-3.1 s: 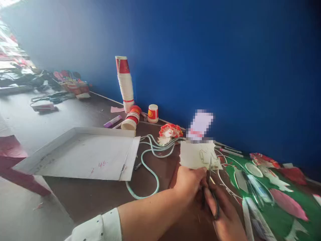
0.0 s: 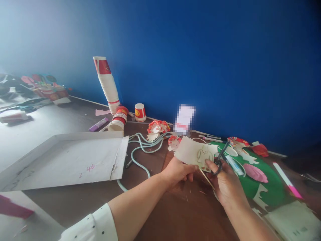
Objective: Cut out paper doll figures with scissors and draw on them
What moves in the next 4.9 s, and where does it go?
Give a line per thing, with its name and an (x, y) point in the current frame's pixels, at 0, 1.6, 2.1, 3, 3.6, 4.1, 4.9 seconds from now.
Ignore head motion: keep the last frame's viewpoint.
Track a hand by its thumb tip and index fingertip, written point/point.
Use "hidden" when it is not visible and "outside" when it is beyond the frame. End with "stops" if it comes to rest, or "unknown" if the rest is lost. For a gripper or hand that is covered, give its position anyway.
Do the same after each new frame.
cream paper sheet: (194, 153) (180, 143) (183, 145) (186, 146) stops
black-handled scissors: (219, 161) hidden (195, 175) (198, 171) (197, 171) (196, 171) (200, 170)
drawn paper doll cutout: (204, 158) (189, 143) (192, 145) (195, 148) (195, 147) (194, 146) (198, 143)
left hand: (199, 167)/(197, 166) (187, 153)/(185, 161) (191, 156)/(189, 164) (192, 157)/(189, 162) (193, 157)/(189, 165) (193, 157)/(189, 167) (186, 151)/(185, 165)

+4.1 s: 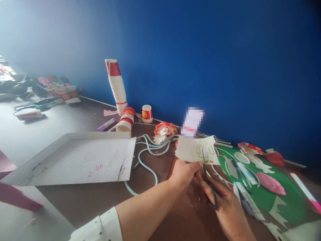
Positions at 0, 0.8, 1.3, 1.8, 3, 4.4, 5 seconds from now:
black-handled scissors: (206, 177) (210, 176) (212, 176) (212, 175) (214, 174) (215, 175) (212, 175)
left hand: (203, 162)/(200, 173) (195, 156)/(195, 171) (198, 158)/(196, 170) (199, 160)/(198, 168) (206, 163)/(205, 170) (205, 164)/(205, 174) (206, 162)/(203, 168)
right hand: (201, 182)/(197, 174) (203, 181)/(202, 173) (205, 181)/(202, 172) (205, 181)/(203, 171) (205, 179)/(205, 166) (208, 180)/(206, 169) (205, 181)/(204, 169)

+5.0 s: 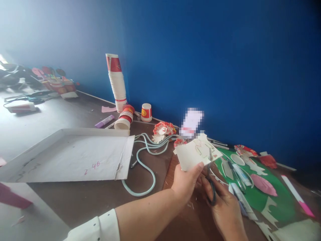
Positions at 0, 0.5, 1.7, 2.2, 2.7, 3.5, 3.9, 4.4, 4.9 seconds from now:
cream paper sheet: (196, 153) (195, 146) (194, 136) (196, 135) (196, 138) (200, 137) (199, 137) (202, 137) (200, 134)
black-handled scissors: (210, 176) (207, 169) (205, 159) (205, 160) (223, 162) (227, 164) (241, 160) (211, 162) (208, 163)
drawn paper doll cutout: (203, 148) (206, 144) (207, 135) (208, 134) (204, 141) (215, 157) (210, 160) stops
left hand: (205, 163)/(201, 168) (199, 155)/(195, 162) (203, 144)/(197, 142) (203, 144)/(198, 139) (198, 147)/(196, 145) (197, 143)/(194, 147) (196, 144)/(196, 146) (197, 141)/(193, 144) (196, 139)/(189, 142)
right hand: (203, 181)/(201, 170) (202, 172)/(198, 166) (201, 160)/(196, 156) (202, 159)/(196, 157) (216, 154)/(220, 152) (217, 156)/(221, 153) (224, 154)/(231, 154) (207, 162)/(203, 164) (204, 165)/(201, 170)

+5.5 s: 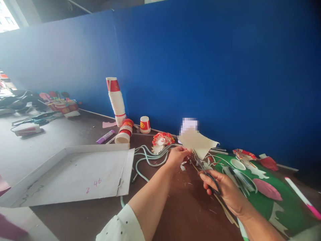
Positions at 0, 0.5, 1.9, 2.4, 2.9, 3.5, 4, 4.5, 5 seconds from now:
cream paper sheet: (198, 143) (201, 146) (201, 147) (201, 147) (201, 147) (202, 148) (202, 150) (199, 152) (199, 153)
left hand: (193, 149)/(188, 153) (197, 152)/(193, 157) (200, 153)/(197, 156) (199, 154)/(196, 156) (199, 154)/(196, 156) (200, 157)/(199, 158) (200, 158)/(196, 159) (196, 161)/(193, 160) (195, 162)/(191, 162)
right hand: (201, 173)/(198, 175) (200, 170)/(197, 173) (200, 170)/(200, 180) (200, 171)/(198, 177) (200, 172)/(197, 173) (201, 171)/(199, 177) (200, 173)/(199, 178) (198, 176)/(202, 187) (197, 178)/(200, 186)

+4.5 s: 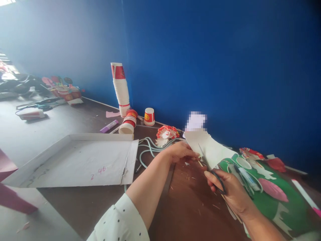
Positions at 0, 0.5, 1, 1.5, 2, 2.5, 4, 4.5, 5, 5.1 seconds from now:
cream paper sheet: (208, 148) (207, 148) (207, 148) (206, 148) (206, 148) (209, 146) (215, 149) stops
black-handled scissors: (210, 169) (209, 171) (209, 171) (209, 171) (209, 171) (210, 167) (216, 167) stops
left hand: (204, 156)/(200, 155) (202, 157)/(198, 157) (202, 157)/(198, 157) (202, 159)/(198, 157) (203, 157)/(200, 156) (205, 152)/(200, 151) (212, 156)/(207, 155) (211, 157)/(206, 152) (207, 150)/(203, 150) (207, 150)/(203, 151)
right hand: (204, 172)/(207, 183) (203, 173)/(204, 181) (203, 173)/(201, 176) (203, 172)/(200, 174) (203, 173)/(204, 180) (205, 169)/(202, 174) (212, 168)/(211, 178) (211, 169)/(213, 183) (213, 168)/(206, 171) (213, 169)/(205, 170)

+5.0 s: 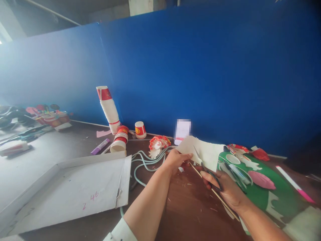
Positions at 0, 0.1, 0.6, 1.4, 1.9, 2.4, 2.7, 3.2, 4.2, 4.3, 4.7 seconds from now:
cream paper sheet: (201, 152) (201, 152) (201, 151) (204, 146) (206, 146) stops
black-handled scissors: (205, 169) (205, 169) (206, 168) (210, 166) (213, 165) stops
left hand: (195, 154)/(192, 155) (195, 154)/(192, 155) (194, 155)/(192, 155) (199, 156)/(197, 155) (200, 158)/(201, 160) (204, 160)/(205, 163) stops
right hand: (202, 171)/(198, 175) (202, 171)/(196, 174) (201, 170)/(196, 169) (207, 168)/(203, 169) (208, 165)/(211, 177) (209, 165)/(213, 178) (210, 165)/(215, 179) (211, 165)/(213, 177) (208, 168)/(212, 175) (209, 167)/(213, 177) (208, 167)/(214, 178)

